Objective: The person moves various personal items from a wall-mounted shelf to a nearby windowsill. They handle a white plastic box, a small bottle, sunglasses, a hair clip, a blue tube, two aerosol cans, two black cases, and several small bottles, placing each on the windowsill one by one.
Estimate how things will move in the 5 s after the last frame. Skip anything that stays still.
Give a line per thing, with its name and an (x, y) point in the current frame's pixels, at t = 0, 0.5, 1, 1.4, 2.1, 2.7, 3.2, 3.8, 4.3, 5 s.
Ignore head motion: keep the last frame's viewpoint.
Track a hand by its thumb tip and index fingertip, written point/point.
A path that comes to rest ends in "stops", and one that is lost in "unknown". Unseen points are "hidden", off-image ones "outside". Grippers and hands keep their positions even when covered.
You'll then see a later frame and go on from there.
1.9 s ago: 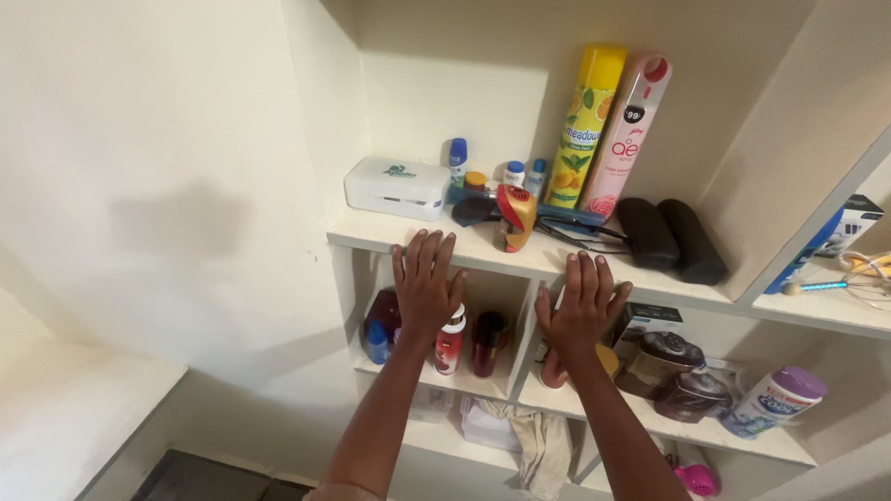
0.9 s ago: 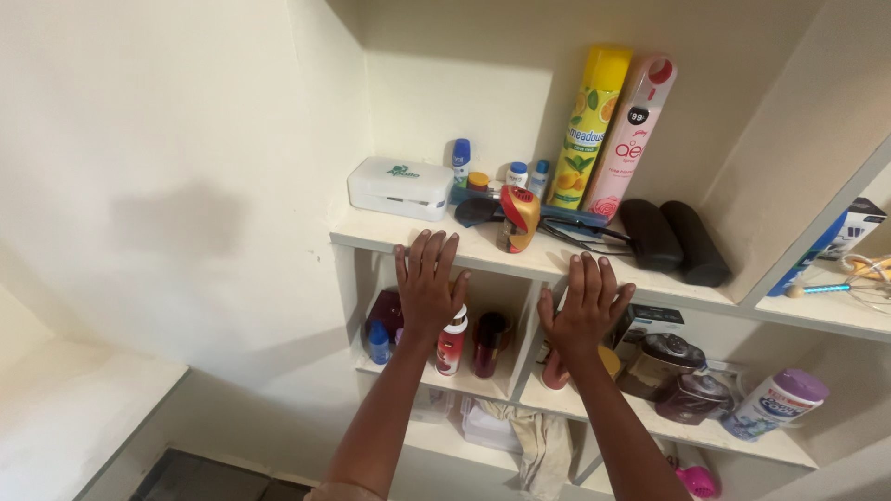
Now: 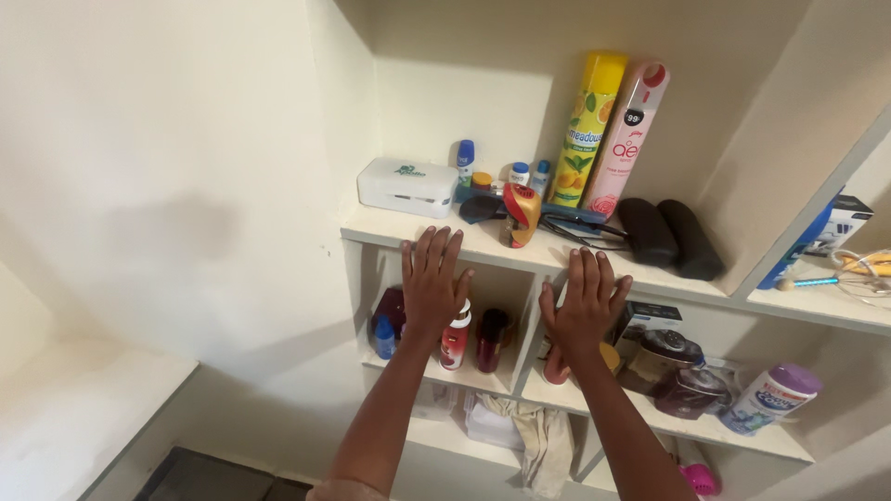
white plastic box with green logo: (408, 185) (408, 185) (408, 185) (408, 185) (393, 180) (377, 203) (368, 232) (299, 291) (160, 328) (123, 384)
left hand: (469, 270)/(457, 234) (469, 268)/(456, 232) (468, 281)/(456, 237) (452, 289)/(452, 244) (380, 248)/(373, 215) (373, 248)/(362, 213) (333, 227)/(347, 235) (292, 289)/(286, 269) (145, 333)/(145, 319) (113, 407)/(87, 407)
right hand: (550, 285)/(576, 254) (549, 284)/(578, 252) (545, 289)/(579, 255) (473, 289)/(478, 255) (406, 215)/(415, 171) (399, 252)/(410, 198) (420, 269)/(409, 230) (351, 324)/(334, 295) (231, 345)/(234, 284) (184, 363)/(207, 351)

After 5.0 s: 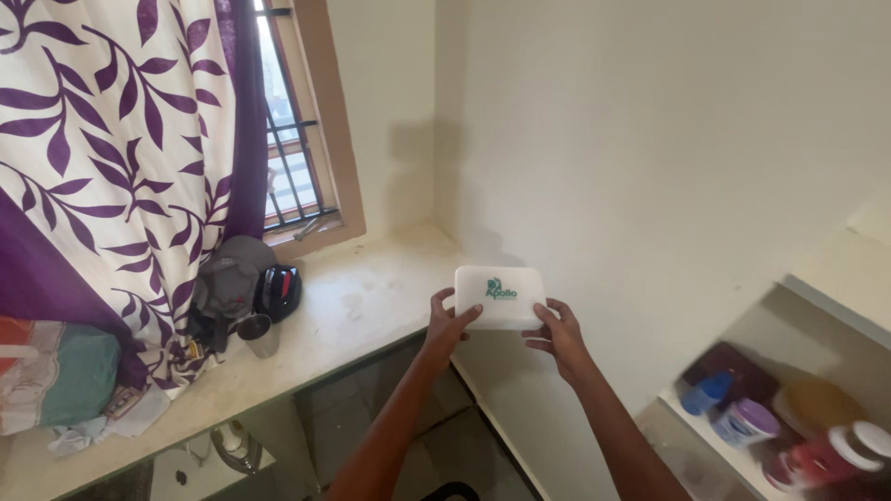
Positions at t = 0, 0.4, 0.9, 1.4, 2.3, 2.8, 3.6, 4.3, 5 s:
white plastic box with green logo: (500, 296) (444, 274) (426, 261) (415, 251) (417, 234) (406, 235) stops
left hand: (479, 306)/(451, 290) (433, 290)/(409, 277) (420, 276)/(397, 260) (412, 267)/(390, 254) (424, 262)/(401, 250) (417, 251)/(408, 243) (570, 276)/(569, 274) (871, 358)/outside outside
right hand: (536, 305)/(541, 302) (468, 279)/(478, 275) (443, 271)/(456, 265) (435, 261)/(443, 254) (429, 249)/(452, 230) (434, 258)/(448, 238) (613, 331)/(611, 318) outside outside

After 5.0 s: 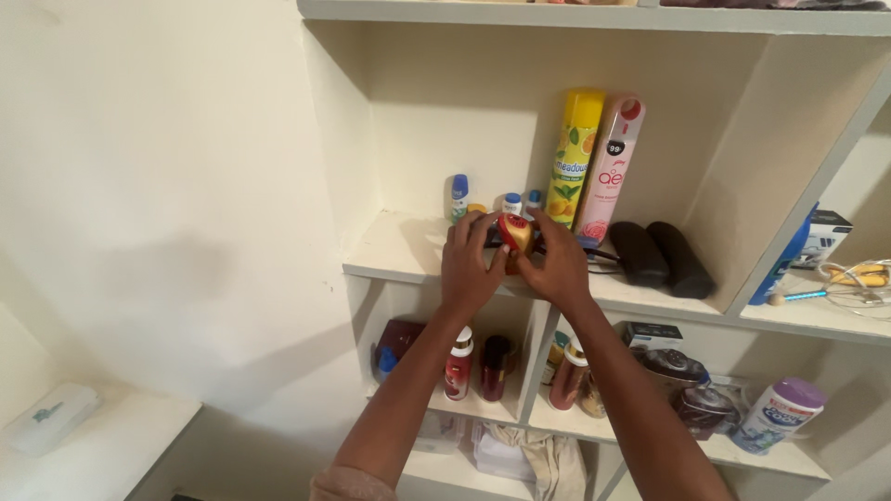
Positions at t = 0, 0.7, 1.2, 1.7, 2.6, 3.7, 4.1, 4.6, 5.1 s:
small red and gold plug-in bottle: (515, 241) (504, 247) (433, 261) (291, 314) (125, 406) (125, 390) (124, 387) (116, 401) (116, 401)
left hand: (504, 250)/(496, 212) (492, 282)/(478, 234) (444, 296)/(416, 260) (301, 347)/(273, 324) (147, 424)/(115, 417) (160, 417)/(123, 401) (150, 424)/(112, 409) (147, 423)/(112, 409) (129, 404)/(118, 388)
right hand: (516, 252)/(531, 209) (507, 257)/(520, 222) (438, 270)/(446, 231) (302, 324)/(302, 284) (122, 424)/(143, 390) (132, 402)/(145, 380) (128, 400)/(146, 380) (157, 412)/(177, 375) (202, 397)/(201, 376)

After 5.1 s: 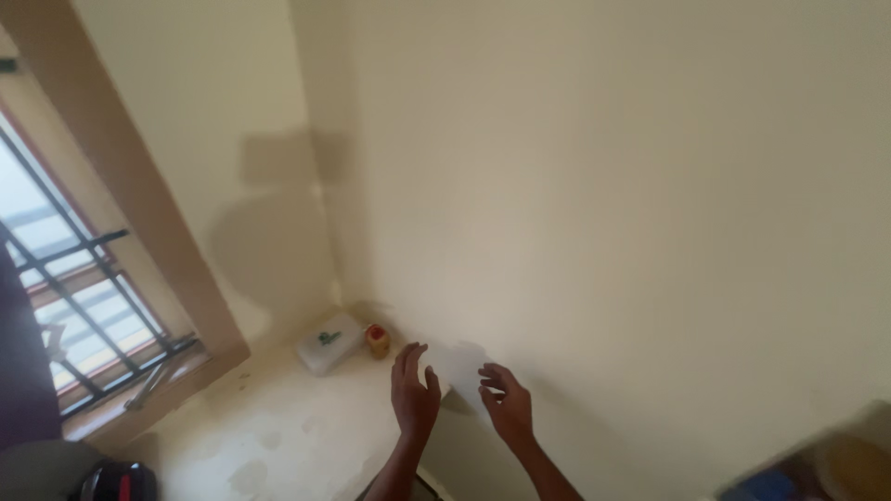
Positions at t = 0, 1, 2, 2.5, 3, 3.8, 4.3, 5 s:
black rounded sunglasses: outside outside outside outside outside outside outside (397, 438)
left hand: (427, 368)/(423, 345) outside outside outside outside outside (781, 478)/(831, 448) (388, 439)/(384, 417)
right hand: (482, 388)/(486, 364) outside outside outside outside outside (864, 484)/outside (427, 420)/(423, 395)

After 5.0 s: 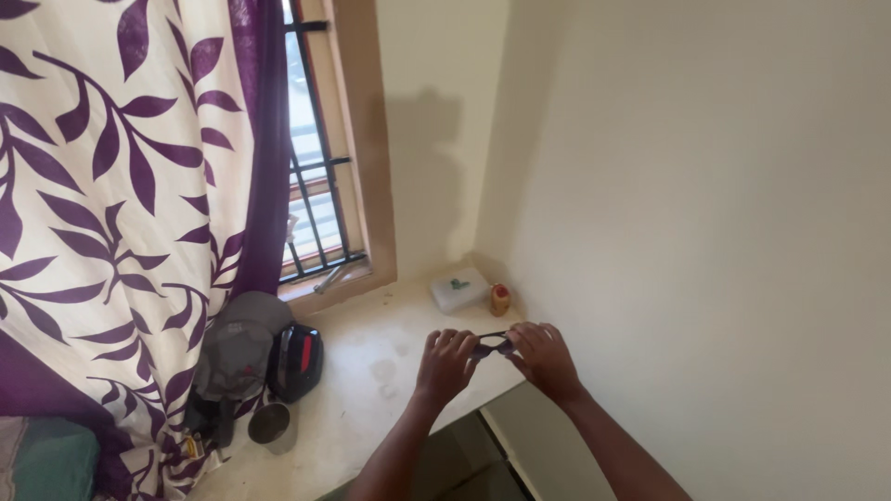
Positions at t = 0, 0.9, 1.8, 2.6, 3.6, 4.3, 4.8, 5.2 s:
black rounded sunglasses: (491, 345) (415, 308) (399, 299) (390, 297) stops
left hand: (474, 361)/(475, 342) (410, 342)/(407, 309) (404, 340)/(400, 305) (564, 352)/(576, 333) outside outside outside outside
right hand: (509, 356)/(511, 333) (432, 310)/(430, 303) (425, 306)/(416, 292) (569, 394)/(575, 364) outside outside outside outside

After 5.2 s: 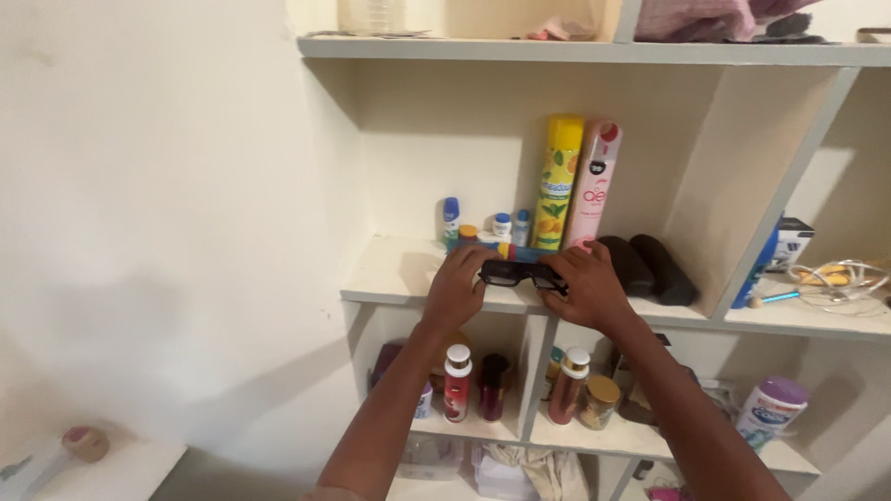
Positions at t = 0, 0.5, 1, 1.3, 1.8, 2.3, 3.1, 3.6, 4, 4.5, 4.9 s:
black rectangular-framed glasses: (523, 274) (454, 274) (269, 363) (128, 448) outside outside outside outside outside stops
left hand: (482, 281)/(497, 255) (433, 295)/(426, 258) (282, 378)/(262, 344) (162, 459)/(140, 429) outside outside outside outside outside outside outside
right hand: (543, 294)/(543, 260) (481, 290)/(479, 254) (329, 363)/(322, 332) (220, 434)/(213, 402) outside/(117, 489) outside/(70, 499) outside outside outside outside/(104, 484) (149, 490)/(119, 467)

